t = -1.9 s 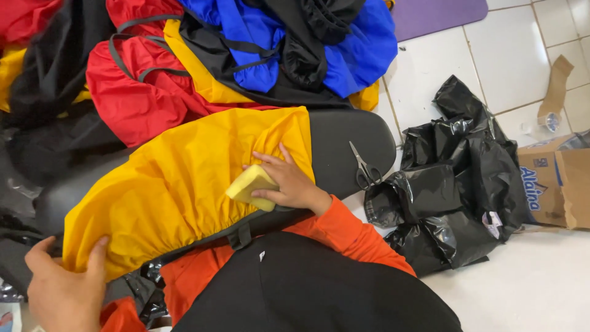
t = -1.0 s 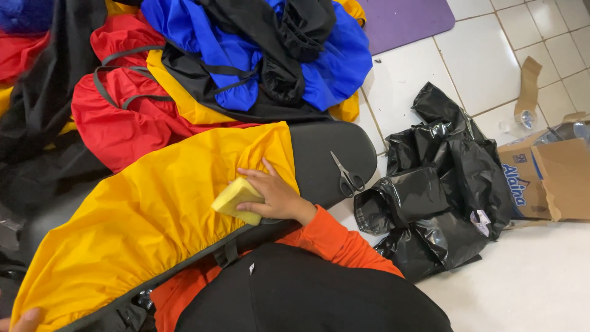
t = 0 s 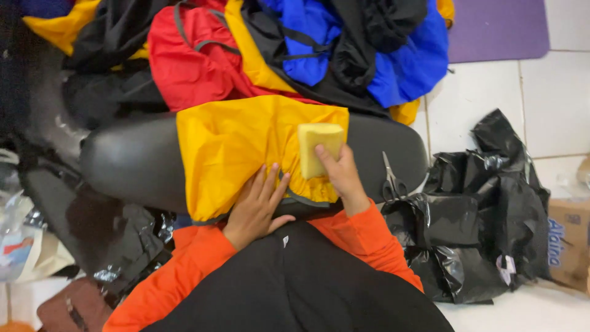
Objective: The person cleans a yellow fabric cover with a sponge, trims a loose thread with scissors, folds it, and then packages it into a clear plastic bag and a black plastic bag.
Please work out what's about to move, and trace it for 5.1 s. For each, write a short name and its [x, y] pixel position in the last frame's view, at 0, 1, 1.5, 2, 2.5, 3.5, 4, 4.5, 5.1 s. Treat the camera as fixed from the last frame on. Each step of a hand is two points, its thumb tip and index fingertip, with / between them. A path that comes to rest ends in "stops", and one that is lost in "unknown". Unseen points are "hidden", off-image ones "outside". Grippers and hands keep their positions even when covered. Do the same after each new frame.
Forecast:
yellow fabric cover: [254, 148] [239, 147] [244, 147] [249, 145] [258, 145] [254, 148] [237, 151] stops
yellow sponge: [320, 149] [218, 91] [278, 120] [280, 162] [299, 166] [309, 158] [293, 161] [290, 157] [316, 146]
left hand: [295, 216]/[289, 176] [291, 218]/[281, 178] [292, 218]/[281, 177] [293, 216]/[282, 175] [295, 215]/[284, 176] [314, 214]/[305, 181] [286, 223]/[276, 205] [266, 198]/[257, 168] [285, 205]/[270, 184]
right hand: [313, 147]/[317, 143] [231, 103]/[249, 96] [286, 131]/[301, 120] [292, 158]/[302, 142] [309, 167]/[324, 155] [313, 158]/[329, 140] [309, 161]/[310, 144] [313, 152]/[296, 142] [331, 148]/[343, 127]

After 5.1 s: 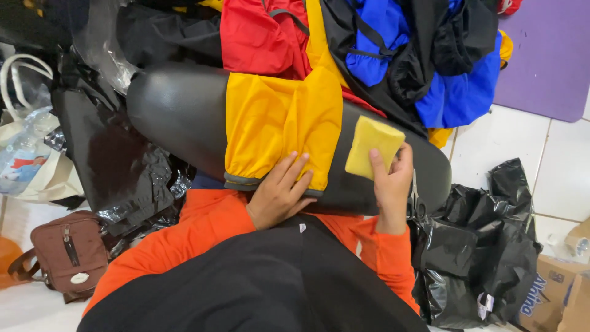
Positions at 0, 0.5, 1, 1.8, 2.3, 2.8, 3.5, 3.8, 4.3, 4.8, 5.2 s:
yellow fabric cover: [284, 127] [285, 127] [287, 159] [278, 158] [307, 143] [292, 148] [304, 147] [306, 149] [316, 149] [322, 173] [299, 184]
yellow sponge: [373, 148] [380, 169] [380, 169] [380, 169] [372, 164] [316, 133] [388, 142] [408, 168] stops
left hand: [319, 196]/[312, 172] [310, 200]/[292, 178] [256, 206]/[261, 172] [235, 143]/[220, 125] [280, 161]/[274, 132] [258, 157]/[267, 132] [263, 155]/[270, 133] [272, 160]/[271, 139] [278, 169]/[273, 142] [297, 160]/[299, 120] [280, 194]/[285, 176]
right hand: [378, 153]/[394, 136] [328, 152]/[312, 142] [337, 185]/[321, 156] [331, 142]/[352, 114] [370, 159]/[390, 144] [321, 123]/[323, 119] [389, 127]/[399, 127] [395, 164]/[404, 158] [333, 176]/[338, 164] [342, 174]/[340, 162] [310, 202]/[307, 187]

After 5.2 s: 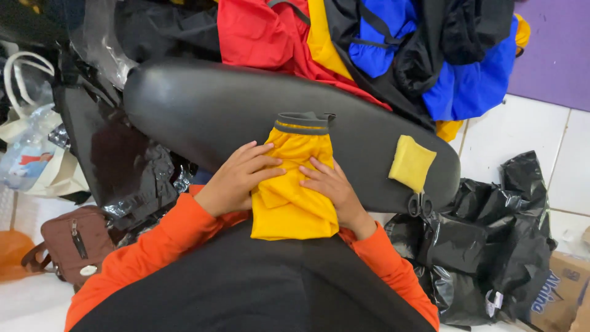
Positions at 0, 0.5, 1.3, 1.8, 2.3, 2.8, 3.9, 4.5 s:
yellow fabric cover: [295, 180] [306, 140] [278, 159] [271, 176] [273, 183] [328, 165] [343, 164] [342, 163]
clear plastic bag: hidden hidden hidden [105, 39] [137, 24] [250, 51] [206, 123] [204, 120]
left hand: [276, 190]/[281, 172] [278, 139]/[260, 159] [269, 153]/[258, 115] [73, 47]/[84, 41] outside [207, 127]/[179, 74] [170, 183]/[231, 170] [290, 135]/[280, 115]
right hand: [307, 198]/[303, 183] [332, 149]/[350, 132] [273, 145]/[288, 124] [268, 160]/[287, 157] [274, 165]/[281, 156] [330, 145]/[348, 131] [347, 146]/[371, 131] [346, 141]/[369, 126]

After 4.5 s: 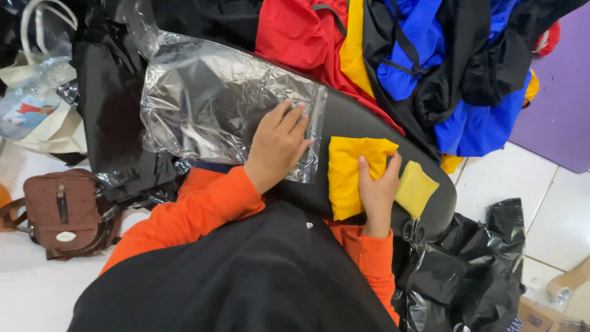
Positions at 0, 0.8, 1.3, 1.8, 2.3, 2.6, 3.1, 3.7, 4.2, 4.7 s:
yellow fabric cover: [355, 175] [331, 177] [313, 189] [302, 170] [302, 170] [308, 163] [306, 156] [319, 138] [314, 121] [306, 122]
clear plastic bag: [230, 106] [243, 106] [247, 111] [277, 112] [294, 110] [299, 114] [305, 114] [317, 132] [312, 121] [305, 124]
left hand: [312, 138]/[307, 116] [321, 152]/[322, 143] [322, 179]/[327, 173] [253, 147]/[236, 150] [272, 162]/[249, 141] [286, 169]/[265, 144] [274, 160]/[263, 152] [286, 183]/[271, 165] [315, 193]/[317, 193] [322, 170]/[327, 169]
right hand: [365, 155]/[388, 145] [343, 160]/[364, 135] [328, 158]/[323, 151] [319, 182]/[339, 143] [310, 183]/[312, 169] [302, 183]/[315, 161] [306, 184]/[291, 179] [322, 166]/[308, 145] [315, 147]/[305, 146] [313, 176]/[310, 172]

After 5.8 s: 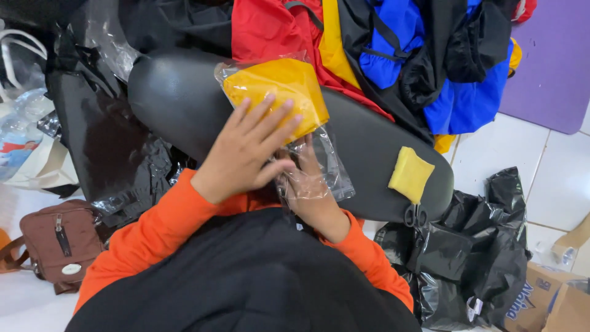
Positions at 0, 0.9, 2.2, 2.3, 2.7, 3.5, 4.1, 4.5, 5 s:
yellow fabric cover: [278, 97] [278, 114] [281, 133] [277, 138] [278, 156] [274, 154] [273, 142] [273, 145] [270, 151]
clear plastic bag: [286, 124] [282, 148] [285, 169] [286, 174] [282, 162] [281, 150] [275, 139] [275, 142] [271, 147]
left hand: [297, 165]/[301, 120] [241, 177]/[250, 174] [260, 204]/[272, 194] [256, 208]/[267, 196] [242, 195]/[255, 175] [230, 148]/[241, 156] [290, 166]/[283, 125] [288, 173]/[276, 122] [221, 172]/[202, 132]
right hand: [294, 192]/[298, 161] [333, 159]/[330, 160] [328, 206]/[316, 184] [332, 209]/[317, 183] [338, 197]/[331, 186] [297, 181]/[303, 147] [270, 171]/[263, 139] [274, 172]/[272, 130] [268, 179]/[271, 132]

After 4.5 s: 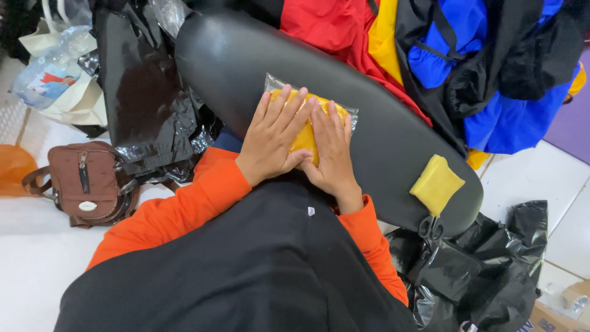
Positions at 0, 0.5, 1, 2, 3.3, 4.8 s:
yellow fabric cover: [306, 124] [302, 130] [298, 131] [300, 139] [380, 167] [409, 170]
clear plastic bag: [308, 122] [303, 127] [299, 129] [301, 137] [382, 167] [414, 166]
black plastic bag: hidden hidden [145, 96] hidden [352, 67] [313, 99]
left hand: [316, 156]/[314, 101] [249, 141]/[238, 96] [163, 138]/[141, 124] [139, 78]/[150, 89] [318, 111]/[354, 90] [275, 106]/[272, 105]
right hand: [300, 153]/[307, 109] [293, 159]/[306, 111] [280, 135]/[292, 93] [287, 139]/[303, 103] [405, 174]/[419, 156] [429, 185]/[447, 169]

